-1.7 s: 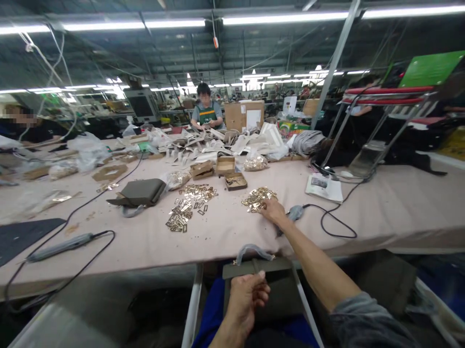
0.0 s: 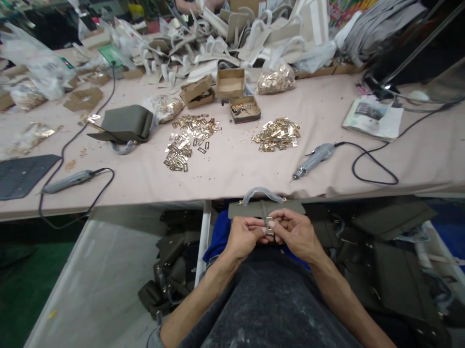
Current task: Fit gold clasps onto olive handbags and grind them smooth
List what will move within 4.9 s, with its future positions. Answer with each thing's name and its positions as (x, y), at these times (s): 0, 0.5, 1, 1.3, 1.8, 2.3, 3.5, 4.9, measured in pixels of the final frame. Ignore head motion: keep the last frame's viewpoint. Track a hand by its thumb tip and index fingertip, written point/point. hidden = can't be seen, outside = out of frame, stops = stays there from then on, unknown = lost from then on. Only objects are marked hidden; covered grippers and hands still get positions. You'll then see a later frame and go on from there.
gold clasp plate: (270, 225) (267, 225) (267, 227) (266, 229) (264, 229) (266, 231) (262, 231) (267, 207)
left hand: (273, 229)/(271, 226) (271, 229)/(272, 229) (275, 229)/(269, 230) (275, 232)/(268, 234) (270, 229)/(266, 231) (271, 227)/(266, 234) (267, 228)/(262, 230) (271, 206)/(274, 206)
right hand: (270, 222)/(270, 219) (268, 224)/(266, 222) (272, 222)/(270, 225) (270, 227)/(267, 231) (268, 228)/(266, 233) (267, 232)/(269, 243) (264, 236)/(264, 245) (269, 205)/(264, 204)

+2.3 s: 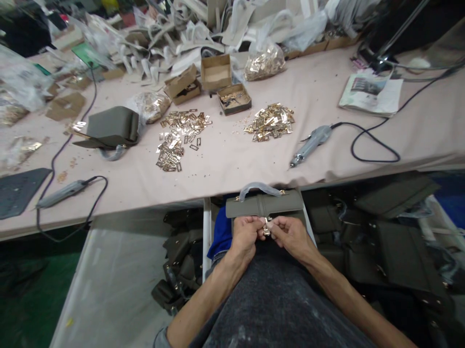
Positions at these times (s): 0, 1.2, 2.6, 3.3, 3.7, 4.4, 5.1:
gold clasp plate: (266, 223) (262, 224) (264, 200) stops
left hand: (270, 219)/(266, 226) (266, 220)/(262, 223) (268, 198)/(271, 198) (266, 198)/(271, 200) (265, 202)/(271, 202) (268, 205)/(266, 199) (269, 207)/(266, 200)
right hand: (266, 224)/(270, 235) (264, 228)/(265, 238) (266, 197)/(261, 196) (265, 197)/(264, 198) (262, 198)/(262, 198) (264, 193)/(263, 195) (262, 194)/(262, 196)

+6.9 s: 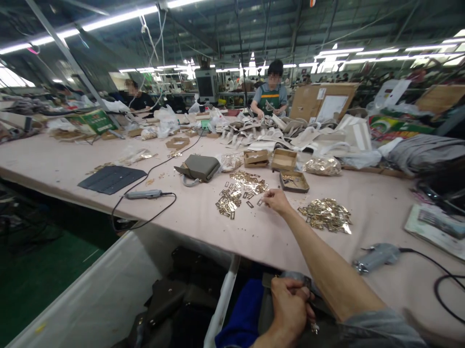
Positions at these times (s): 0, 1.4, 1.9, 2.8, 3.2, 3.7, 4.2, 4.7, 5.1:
olive handbag with wrapped handle: (296, 311) (319, 320) (318, 324) (318, 324) stops
gold rectangular clasp frame: (261, 202) (315, 284) (312, 287) (313, 286) (315, 289) (316, 290) (315, 289) stops
left hand: (309, 289)/(312, 295) (314, 291)/(320, 288) (313, 293)/(321, 290) (317, 290)/(318, 288) (315, 291)/(320, 296) (320, 292)/(321, 290) (321, 293)/(320, 290) (314, 292)/(316, 284) (314, 292)/(318, 288)
right hand: (260, 198)/(264, 199) (316, 279)/(315, 279) (313, 280)/(313, 280) (315, 278)/(311, 276) (320, 284)/(309, 279) (319, 283)/(307, 276) (318, 284)/(309, 280) (315, 284)/(306, 278) (317, 297)/(305, 275)

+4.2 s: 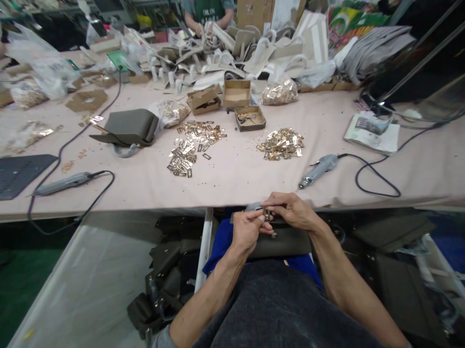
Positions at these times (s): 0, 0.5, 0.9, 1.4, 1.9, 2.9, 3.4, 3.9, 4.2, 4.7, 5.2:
left hand: (270, 215)/(272, 212) (267, 215)/(270, 208) (267, 216)/(272, 211) (268, 216)/(271, 211) (268, 213)/(270, 210) (270, 211)/(272, 212) (269, 216)/(272, 211) (268, 215)/(271, 211) (268, 213)/(273, 213) (265, 207)/(270, 215) (264, 206)/(269, 215)
right hand: (268, 209)/(261, 209) (267, 209)/(260, 207) (269, 218)/(259, 205) (269, 217)/(258, 207) (273, 222)/(265, 213) (272, 223)/(264, 208) (271, 223)/(266, 207) (270, 215)/(265, 209) (266, 209)/(265, 209) (297, 180)/(303, 177) (315, 165)/(323, 166)

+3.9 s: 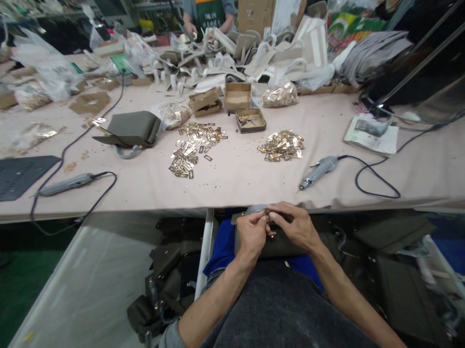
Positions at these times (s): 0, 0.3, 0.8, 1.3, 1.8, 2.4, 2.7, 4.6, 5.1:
olive handbag with wrapped handle: (272, 237) (271, 238) (269, 236) (270, 235) (266, 232) (260, 230) (259, 230) (260, 231) (267, 233)
grey corded rotary tool: (318, 172) (318, 172) (318, 172) (318, 167) (307, 147) (281, 139) (278, 139) (278, 136) (320, 165)
left hand: (268, 215)/(272, 211) (269, 213)/(273, 213) (265, 207)/(270, 215) (265, 206)/(270, 214) (264, 204)/(269, 214) (262, 204)/(268, 216) (262, 203)/(268, 216) (260, 205)/(267, 217) (263, 208)/(269, 215)
right hand: (271, 215)/(266, 209) (267, 209)/(266, 209) (297, 180)/(303, 177) (315, 165)/(323, 166) (301, 137)/(304, 136) (277, 126)/(279, 129) (273, 127)/(277, 130) (274, 120)/(277, 129) (302, 151)/(305, 159)

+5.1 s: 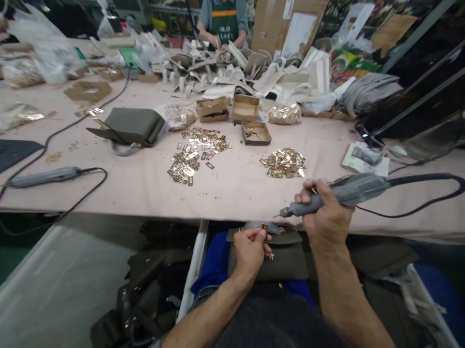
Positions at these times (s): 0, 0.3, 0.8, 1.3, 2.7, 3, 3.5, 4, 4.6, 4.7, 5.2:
olive handbag with wrapped handle: (269, 255) (271, 257) (271, 258) (272, 259) (274, 257) (272, 251) (274, 249) (272, 252) (273, 249) (275, 248) (275, 245)
grey corded rotary tool: (338, 195) (333, 218) (326, 217) (305, 221) (296, 171) (276, 160) (282, 162) (297, 157) (314, 152) (326, 146) (294, 145)
left hand: (267, 228)/(271, 235) (268, 230)/(272, 236) (270, 231)/(275, 239) (272, 233)/(277, 242) (277, 230)/(277, 240) (271, 229)/(273, 239) (272, 228)/(272, 239) (271, 230)/(273, 239) (271, 230)/(272, 237) (273, 229)/(273, 237) (275, 227)/(272, 235)
right hand: (319, 178)/(319, 185) (310, 202)/(308, 207) (301, 204)/(298, 208) (273, 217)/(276, 222) (288, 158)/(288, 157) (268, 149)/(275, 151) (273, 153)/(278, 154) unknown

